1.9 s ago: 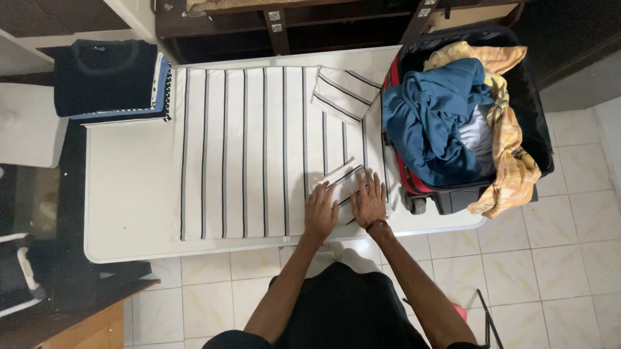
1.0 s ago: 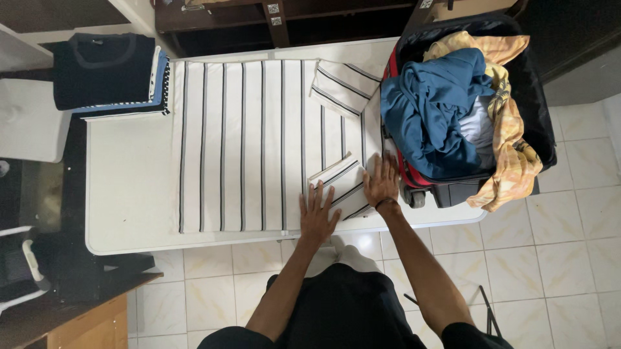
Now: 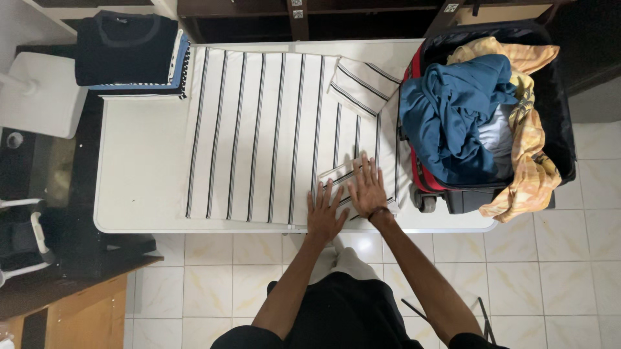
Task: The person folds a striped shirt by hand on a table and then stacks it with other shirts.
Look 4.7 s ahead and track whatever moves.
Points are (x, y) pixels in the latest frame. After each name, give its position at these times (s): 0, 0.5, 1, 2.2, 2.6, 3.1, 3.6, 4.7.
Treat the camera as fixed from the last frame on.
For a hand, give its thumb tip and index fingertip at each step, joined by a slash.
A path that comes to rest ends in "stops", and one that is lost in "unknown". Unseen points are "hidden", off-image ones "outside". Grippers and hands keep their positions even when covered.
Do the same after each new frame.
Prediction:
left hand: (347, 210)/(341, 187) (342, 211)/(333, 188) (309, 237)/(300, 218) (231, 206)/(222, 185) (204, 207)/(196, 187) (200, 210)/(185, 192) (316, 215)/(317, 192) (338, 217)/(340, 194)
right hand: (350, 183)/(356, 160) (377, 195)/(388, 175) (340, 217)/(343, 195) (281, 207)/(286, 186) (280, 207)/(285, 186) (310, 203)/(318, 183) (366, 193)/(384, 180) (359, 179)/(374, 158)

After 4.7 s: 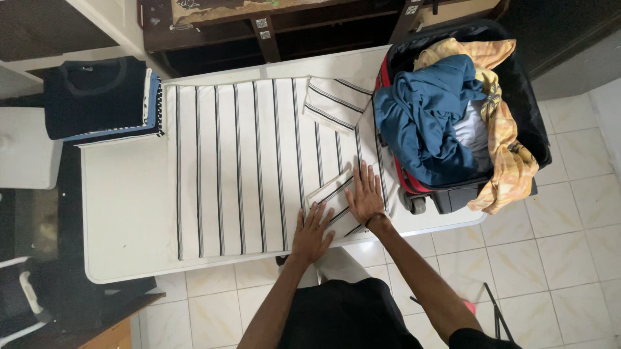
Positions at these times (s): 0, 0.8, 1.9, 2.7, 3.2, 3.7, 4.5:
left hand: (333, 232)/(331, 209) (332, 231)/(327, 209) (208, 238)/(196, 222) (257, 214)/(253, 194) (189, 220)/(178, 203) (196, 250)/(185, 231) (186, 272)/(184, 257)
right hand: (347, 190)/(358, 167) (336, 209)/(339, 188) (316, 214)/(323, 190) (265, 209)/(265, 188) (263, 211)/(265, 190) (324, 218)/(326, 200) (361, 234)/(358, 225)

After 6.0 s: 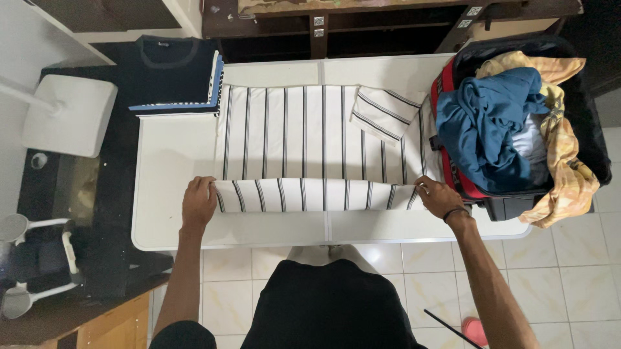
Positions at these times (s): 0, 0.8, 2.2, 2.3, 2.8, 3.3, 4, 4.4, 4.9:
white striped shirt: (324, 148) (324, 145) (327, 147) (326, 149) (324, 161) (326, 166) stops
left hand: (212, 185)/(213, 180) (223, 157)/(225, 153) (269, 191)/(258, 172) (265, 196)/(252, 178) (262, 215)/(247, 199) (272, 204)/(260, 186) (235, 196)/(224, 179) (283, 208)/(279, 187) (252, 198)/(245, 178)
right hand: (418, 187)/(418, 184) (414, 172)/(413, 170) (407, 188)/(412, 169) (407, 188)/(412, 169) (406, 199)/(409, 181) (346, 203)/(348, 181) (314, 209)/(314, 189) (286, 207)/(287, 184) (320, 197)/(324, 176)

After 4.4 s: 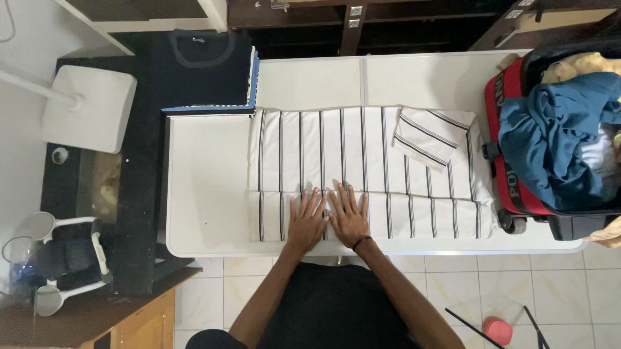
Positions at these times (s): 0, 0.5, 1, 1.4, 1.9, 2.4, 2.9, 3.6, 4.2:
left hand: (329, 218)/(324, 196) (296, 207)/(289, 186) (291, 205)/(283, 184) (280, 206)/(266, 189) (387, 218)/(383, 195) (416, 222)/(415, 200) (412, 220)/(413, 198) (335, 205)/(329, 183) (281, 188)/(267, 169)
right hand: (330, 216)/(332, 192) (368, 207)/(372, 185) (415, 204)/(422, 183) (452, 209)/(460, 187) (436, 219)/(440, 195) (467, 218)/(471, 196) (454, 209)/(469, 187) (432, 209)/(439, 187) (460, 196)/(474, 177)

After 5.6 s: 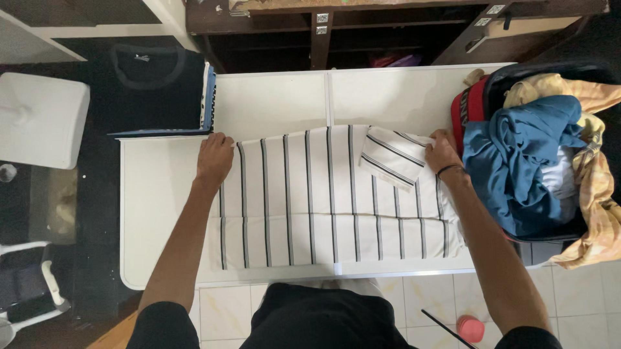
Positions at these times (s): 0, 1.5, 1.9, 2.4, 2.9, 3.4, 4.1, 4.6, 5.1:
white striped shirt: (334, 196) (332, 219) (317, 214) (295, 204) (293, 202) (293, 202) (297, 204) (300, 207) (300, 209)
left hand: (231, 148)/(230, 145) (257, 207)/(246, 187) (238, 203)/(228, 183) (226, 190)/(216, 169) (328, 190)/(328, 168) (333, 193)/(330, 167) (341, 208)/(339, 192) (338, 206)/(337, 203) (343, 206)/(341, 197)
right hand: (429, 145)/(432, 137) (398, 207)/(406, 184) (378, 204)/(389, 182) (355, 193)/(363, 171) (341, 182)/(347, 162) (382, 175)/(395, 156) (393, 206)/(396, 189) (408, 203)/(407, 200) (407, 205)/(409, 202)

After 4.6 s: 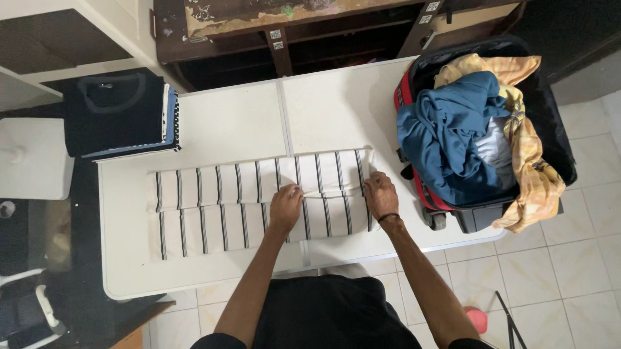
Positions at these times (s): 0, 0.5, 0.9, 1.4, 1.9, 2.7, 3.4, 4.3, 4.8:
left hand: (302, 197)/(301, 194) (307, 195)/(305, 188) (323, 189)/(312, 166) (322, 190)/(311, 168) (374, 239)/(373, 216) (368, 242)/(371, 220) (268, 229)/(258, 211) (149, 206)/(140, 203) (148, 211)/(143, 208)
right hand: (368, 186)/(367, 184) (366, 188)/(368, 185) (340, 172)/(344, 153) (359, 173)/(368, 151) (386, 214)/(395, 204) (386, 213)/(391, 206) (324, 220)/(326, 201) (280, 201)/(279, 197) (283, 201)/(281, 197)

